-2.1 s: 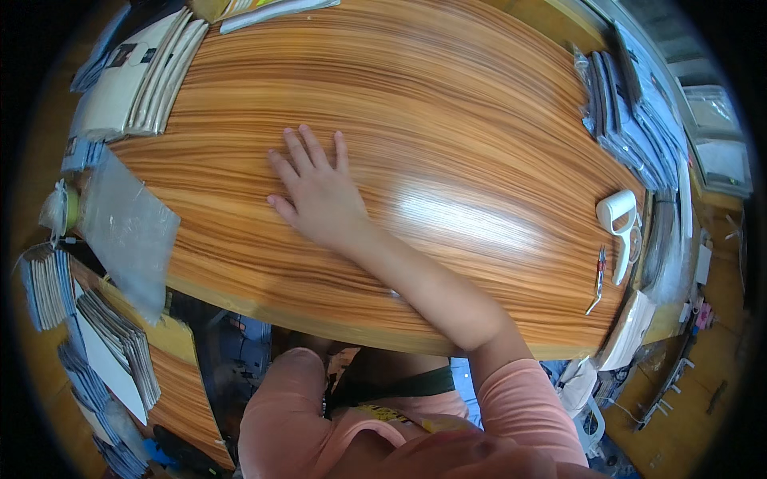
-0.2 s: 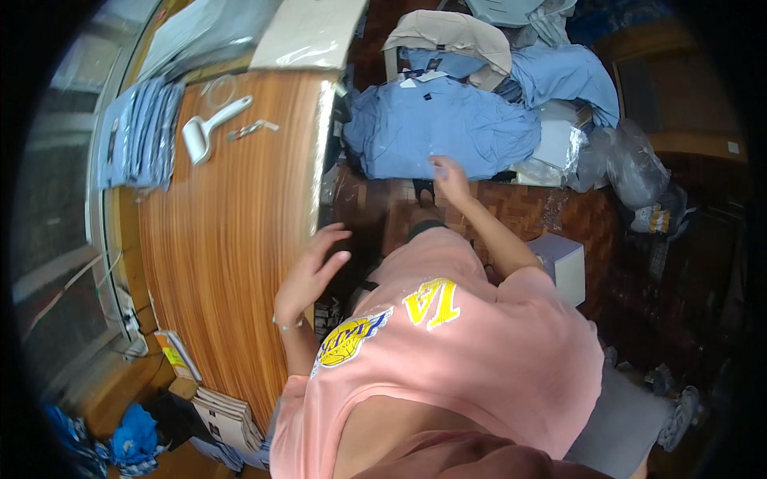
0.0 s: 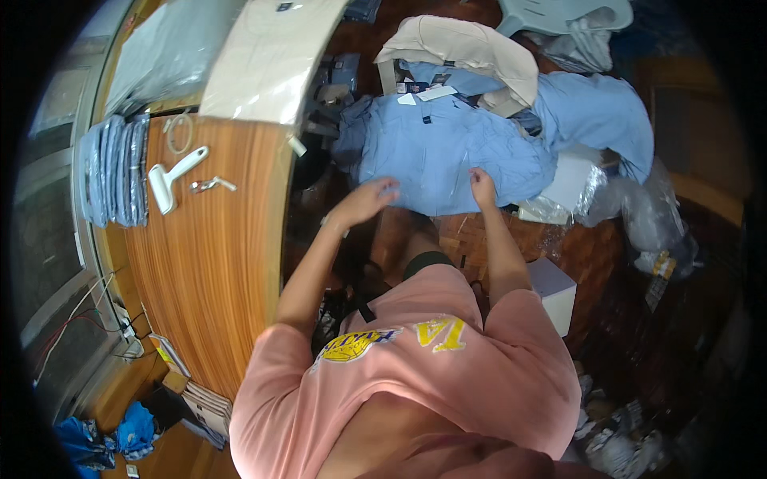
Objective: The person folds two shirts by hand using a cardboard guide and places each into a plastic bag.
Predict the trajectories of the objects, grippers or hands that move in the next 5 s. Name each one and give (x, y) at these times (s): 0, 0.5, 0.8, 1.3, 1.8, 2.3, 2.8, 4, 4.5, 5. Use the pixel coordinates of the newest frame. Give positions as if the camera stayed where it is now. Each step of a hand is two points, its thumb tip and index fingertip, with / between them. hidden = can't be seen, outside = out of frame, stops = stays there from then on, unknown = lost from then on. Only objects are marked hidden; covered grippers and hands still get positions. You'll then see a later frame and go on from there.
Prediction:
light blue shirt with hang tag: (441, 156) (430, 173) (457, 172) (447, 167) (380, 298) (280, 414) (150, 446) (225, 342) (224, 323) (221, 335)
left hand: (395, 197)/(394, 188) (371, 163)/(370, 154) (377, 153)/(370, 145) (381, 210)/(378, 204) (340, 338)/(336, 335) (206, 424)/(197, 419) (104, 426)/(98, 424) (214, 378)/(210, 379) (203, 367)/(204, 366) (229, 362)/(217, 365)
right hand: (473, 176)/(471, 170) (479, 162)/(477, 155) (534, 141)/(532, 133) (519, 194)/(517, 186) (461, 244)/(457, 241) (386, 347)/(364, 329) outside (190, 312)/(180, 308) (165, 233)/(152, 220) (190, 235)/(172, 226)

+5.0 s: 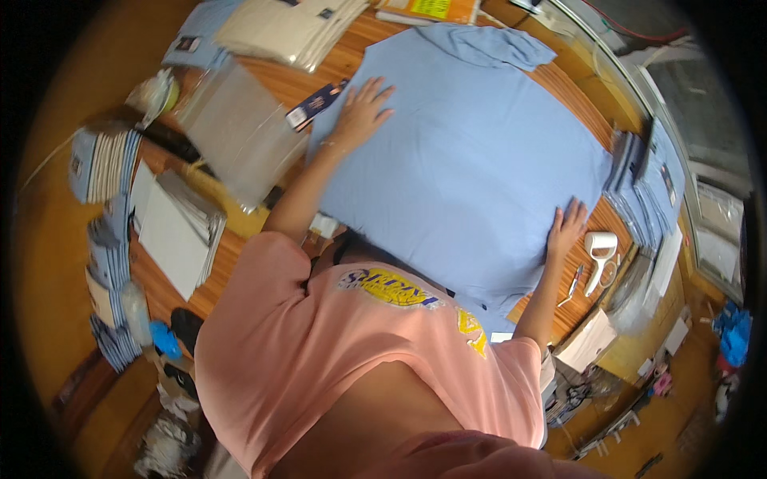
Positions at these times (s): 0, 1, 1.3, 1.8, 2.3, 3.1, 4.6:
light blue shirt with hang tag: (458, 168) (419, 241) (419, 241) (419, 241) (419, 241) (419, 241) (492, 216)
cardboard guide sheet: (169, 231) (173, 249) (166, 204) (413, 150) (390, 122) (379, 131) (393, 152)
left hand: (390, 114)/(392, 90) (180, 206)/(177, 209) (155, 198)/(157, 182) (396, 97)/(410, 75) (351, 142)/(350, 109) (374, 166)/(376, 139) (326, 162)/(329, 145)
right hand: (559, 213)/(576, 202) (573, 252)/(602, 202) (605, 244)/(648, 188) (490, 174)/(500, 159) (452, 167)/(465, 150) (444, 170)/(456, 147) (551, 293)/(556, 286)

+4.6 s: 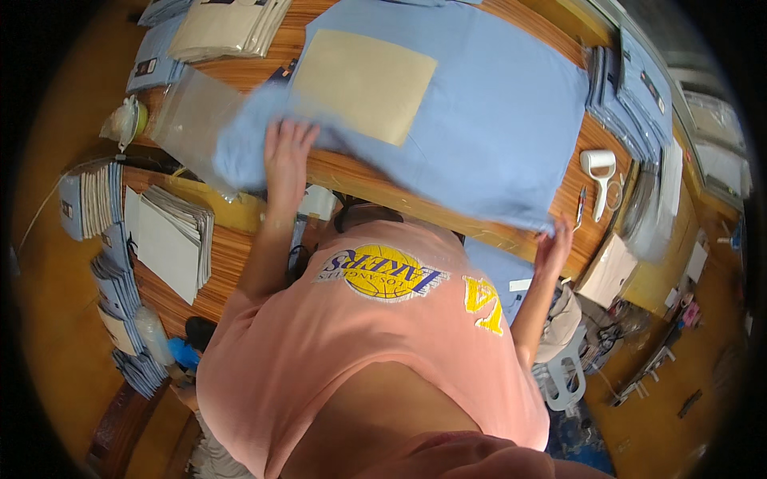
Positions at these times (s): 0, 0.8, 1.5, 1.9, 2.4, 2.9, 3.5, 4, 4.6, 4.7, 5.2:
light blue shirt with hang tag: (449, 120) (473, 92) (411, 111) (377, 106) (355, 93) (421, 128) (458, 115) (467, 131) (474, 170) (476, 170) (466, 175)
left hand: (288, 128)/(289, 113) (405, 80)/(404, 72) (345, 88)/(341, 78) (339, 98)/(330, 78) (335, 97)/(327, 81) (311, 127)/(323, 131) (340, 55)/(324, 38) (360, 29)/(352, 22) (375, 152)/(382, 144) (375, 162)/(381, 155) (395, 160)/(408, 138)
right hand: (557, 222)/(560, 215) (548, 164)/(562, 161) (454, 82)/(458, 70) (347, 7)/outside outside (482, 189)/(485, 185) (555, 127)/(553, 116) (588, 156)/(592, 146) (557, 223)/(555, 221) (553, 223)/(548, 221) (556, 175)/(571, 166)

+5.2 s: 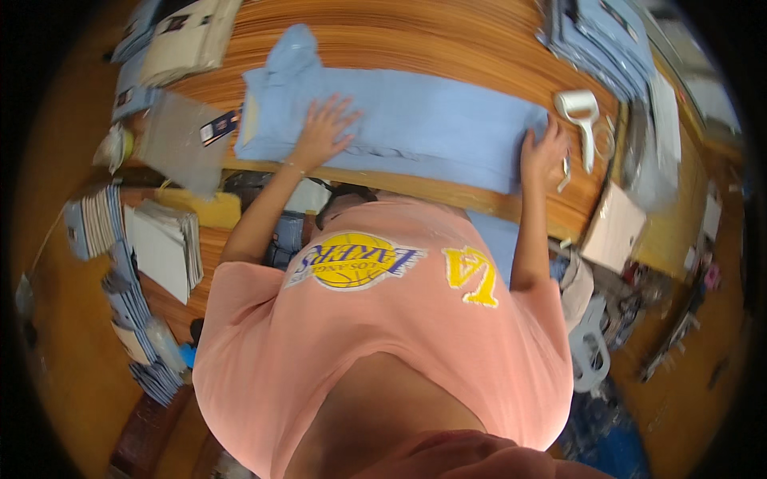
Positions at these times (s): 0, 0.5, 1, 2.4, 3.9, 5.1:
light blue shirt with hang tag: (395, 126) (351, 116) (329, 111) (395, 122) (371, 122) (370, 120)
left hand: (353, 137)/(362, 112) (308, 130)/(303, 104) (330, 119)/(319, 126) (464, 137)/(472, 112) (469, 138)/(473, 136) (481, 146)/(484, 145)
right hand: (532, 127)/(545, 114) (326, 31)/(314, 28) (291, 195)/(295, 182) (519, 151)/(531, 143) (483, 125)/(483, 117) (482, 112)/(481, 110)

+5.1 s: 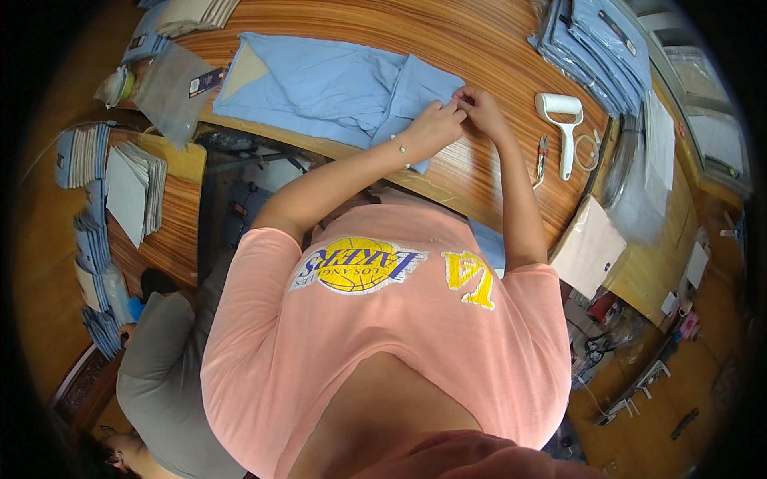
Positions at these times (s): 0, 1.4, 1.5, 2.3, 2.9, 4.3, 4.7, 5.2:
left hand: (446, 132)/(450, 132) (427, 165)/(420, 128) (425, 164)/(419, 127) (278, 101)/(274, 85) (276, 90)/(277, 85) (282, 89)/(287, 99) (275, 94)/(275, 108) (312, 60)/(317, 39)
right hand: (455, 101)/(455, 100) (455, 115)/(431, 102) (454, 113)/(428, 101) (357, 42)/(359, 39) (341, 38)/(355, 44) (338, 29)/(337, 28) (335, 31)/(333, 29) (347, 22)/(350, 13)

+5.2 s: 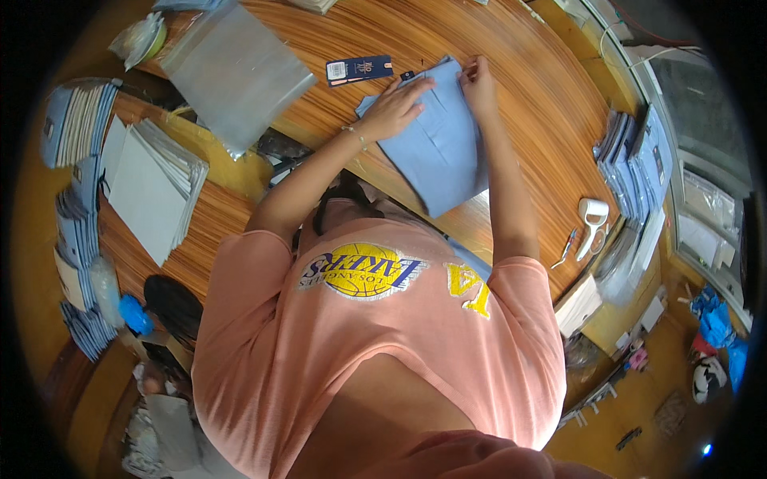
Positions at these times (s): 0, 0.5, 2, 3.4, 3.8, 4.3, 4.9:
light blue shirt with hang tag: (434, 141) (434, 132) (435, 131) (460, 147) (445, 161) (448, 155) (452, 154)
left hand: (426, 109)/(435, 86) (434, 124)/(436, 115) (413, 138)/(402, 131) (382, 167)/(406, 181) (383, 180)/(376, 176) (378, 184)/(369, 186) (413, 210)/(423, 209)
right hand: (458, 71)/(462, 61) (446, 134)/(455, 112) (443, 130)/(452, 109) (474, 226)/(474, 214) (458, 226)/(462, 222) (457, 219)/(468, 214) (508, 191)/(507, 178)

